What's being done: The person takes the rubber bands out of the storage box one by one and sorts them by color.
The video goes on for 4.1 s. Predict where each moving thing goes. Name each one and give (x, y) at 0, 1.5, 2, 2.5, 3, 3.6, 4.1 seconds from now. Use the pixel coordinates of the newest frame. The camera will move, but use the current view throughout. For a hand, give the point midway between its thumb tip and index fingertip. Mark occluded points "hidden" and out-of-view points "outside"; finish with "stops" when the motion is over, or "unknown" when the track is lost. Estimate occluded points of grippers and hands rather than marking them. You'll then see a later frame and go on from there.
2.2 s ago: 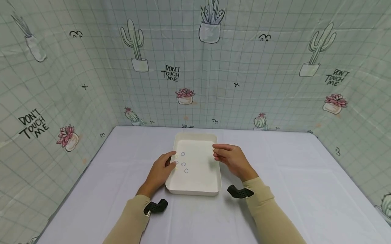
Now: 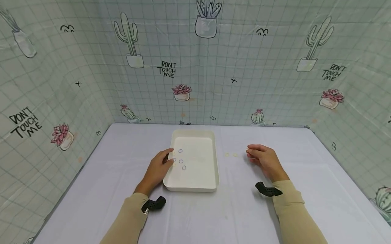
right hand: (249, 148) (242, 152) (242, 152) (244, 153) (244, 152) (247, 151) (248, 150)

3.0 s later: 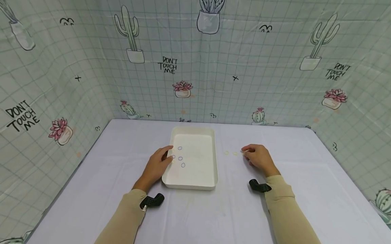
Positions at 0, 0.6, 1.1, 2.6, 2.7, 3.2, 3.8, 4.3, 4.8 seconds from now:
right hand: (244, 151) (247, 150) (248, 149) (216, 140) (213, 140) (195, 140) (179, 147) stops

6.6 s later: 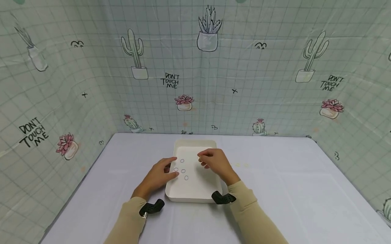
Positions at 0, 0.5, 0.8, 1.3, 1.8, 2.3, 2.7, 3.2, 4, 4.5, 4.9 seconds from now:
small yellow rubber band: (199, 157) (208, 159) (216, 160) (232, 157) (249, 157) (253, 162) stops
right hand: (201, 156) (210, 157) (217, 158) (233, 155) (250, 154) (253, 161) (254, 161) (253, 161) (254, 162) (256, 158) (254, 156)

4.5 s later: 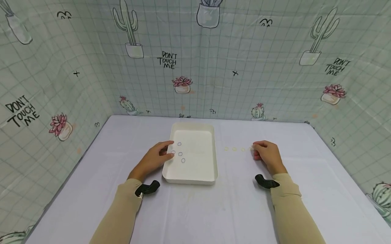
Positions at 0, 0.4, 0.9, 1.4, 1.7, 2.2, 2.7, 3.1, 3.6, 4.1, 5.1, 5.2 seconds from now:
right hand: (254, 144) (251, 142) (240, 140) (223, 137) (208, 135) (186, 142) (179, 145) (179, 148) (177, 152) (177, 152) (177, 156) (177, 156)

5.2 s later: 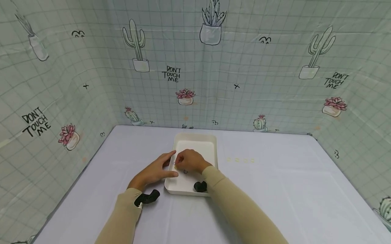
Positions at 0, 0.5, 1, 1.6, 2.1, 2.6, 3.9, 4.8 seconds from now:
small yellow rubber band: (176, 165) (178, 160) (188, 148) (206, 152) (221, 154) (234, 152) (256, 152) (260, 158)
right hand: (179, 165) (181, 159) (190, 147) (208, 150) (222, 152) (235, 151) (257, 148) (261, 155)

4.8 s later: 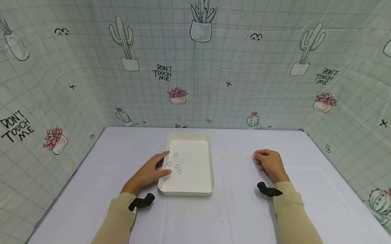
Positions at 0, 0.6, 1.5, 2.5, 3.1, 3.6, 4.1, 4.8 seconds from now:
right hand: (255, 153) (255, 155) (254, 156) (256, 151) (240, 147) (220, 149) (200, 150) (185, 157)

